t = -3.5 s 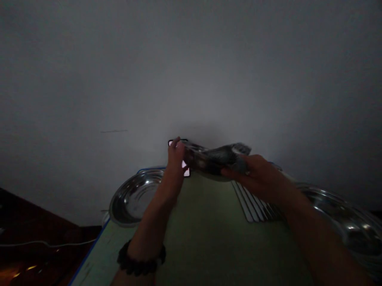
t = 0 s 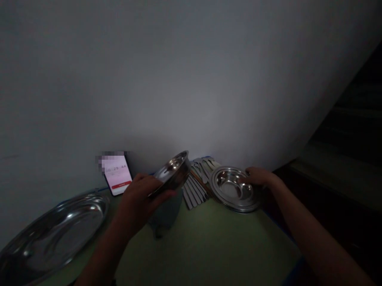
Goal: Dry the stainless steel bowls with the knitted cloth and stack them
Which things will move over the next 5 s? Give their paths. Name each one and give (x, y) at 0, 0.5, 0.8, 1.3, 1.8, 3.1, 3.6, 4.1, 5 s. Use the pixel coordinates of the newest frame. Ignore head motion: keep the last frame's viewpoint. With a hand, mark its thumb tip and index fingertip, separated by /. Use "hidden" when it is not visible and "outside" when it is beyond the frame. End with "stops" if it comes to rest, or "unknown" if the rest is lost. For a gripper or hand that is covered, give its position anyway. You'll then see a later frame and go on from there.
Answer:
stainless steel bowl: (169, 176) (187, 179) (183, 189) (167, 221) (164, 219) (236, 191) hidden hidden hidden
stack of nested steel bowls: (235, 188) (238, 186) (247, 181) (181, 197) (164, 209) (234, 184) (229, 188) stops
grey-green knitted cloth: (166, 213) (166, 213) (166, 213) (166, 213) (166, 213) (166, 213) (142, 217) (142, 225) (114, 259)
stainless steel bowl: (54, 237) (54, 237) (54, 237) (54, 237) (54, 237) (54, 237) (54, 237) (62, 237) (72, 236)
left hand: (173, 190)/(165, 195) (192, 203)/(186, 203) (183, 214)/(183, 217) (152, 249)/(158, 242) (128, 223)/(129, 211) (215, 188)/(214, 179) (114, 212)/(109, 204) (78, 247)/(80, 260) (72, 252)/(70, 268)
right hand: (239, 182)/(244, 179) (249, 182)/(246, 176) (250, 176)/(246, 168) (194, 181)/(189, 178) (175, 188)/(173, 174) (236, 168)/(232, 164) (149, 213)/(148, 202) (130, 230)/(128, 227) (94, 235)/(95, 245)

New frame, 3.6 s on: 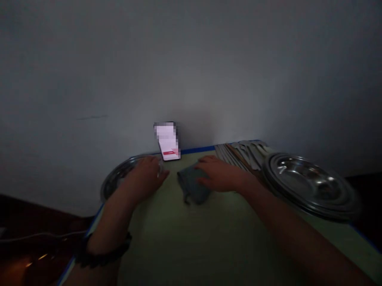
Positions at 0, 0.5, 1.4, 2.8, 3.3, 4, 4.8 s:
grey-green knitted cloth: (195, 184) (190, 190) (171, 209) (183, 187) (202, 160) (204, 161) (215, 154)
stainless steel bowl: (128, 176) (136, 180) (144, 181) hidden (156, 142) (182, 150) (197, 159)
left hand: (167, 172)/(162, 164) (145, 191)/(147, 200) (143, 194)/(142, 204) unknown
right hand: (198, 181)/(194, 171) (179, 190)/(176, 187) (155, 185)/(157, 193) (175, 213)/(169, 194) (214, 137)/(212, 138) (198, 149)/(200, 133) (213, 139)/(215, 145)

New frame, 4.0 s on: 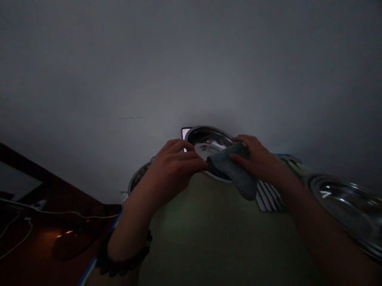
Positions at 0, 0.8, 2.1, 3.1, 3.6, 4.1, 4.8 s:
grey-green knitted cloth: (236, 167) (248, 161) (234, 154) (232, 176) (238, 168) (248, 152) (240, 156)
stainless steel bowl: (214, 153) (229, 163) (218, 213) (219, 214) (215, 175) (219, 159) (217, 139)
left hand: (198, 165)/(207, 169) (197, 147)/(215, 158) (206, 179)/(211, 168) (209, 176)/(214, 168) (201, 151)/(201, 142) (204, 159)/(201, 165) (201, 143)/(201, 151)
right hand: (231, 153)/(232, 138) (247, 145)/(247, 152) (240, 148)/(240, 152) (227, 173)/(225, 170) (230, 157)/(230, 165) (242, 148)/(238, 149) (238, 141)/(234, 141)

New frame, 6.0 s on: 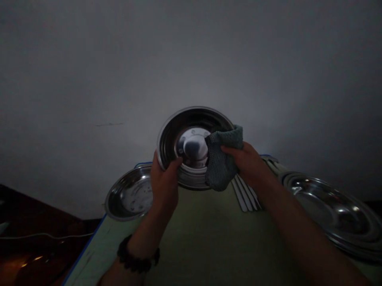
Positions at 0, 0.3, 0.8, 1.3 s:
grey-green knitted cloth: (223, 156) (227, 158) (224, 155) (212, 163)
stainless steel bowl: (196, 148) (206, 185) (206, 181) (182, 144)
left hand: (180, 156)/(175, 145) (186, 156)/(189, 138) (192, 159)/(199, 144) (149, 142)/(149, 125)
right hand: (218, 148)/(217, 143) (218, 157)/(219, 163) (218, 154)/(218, 155) (205, 152)/(207, 154)

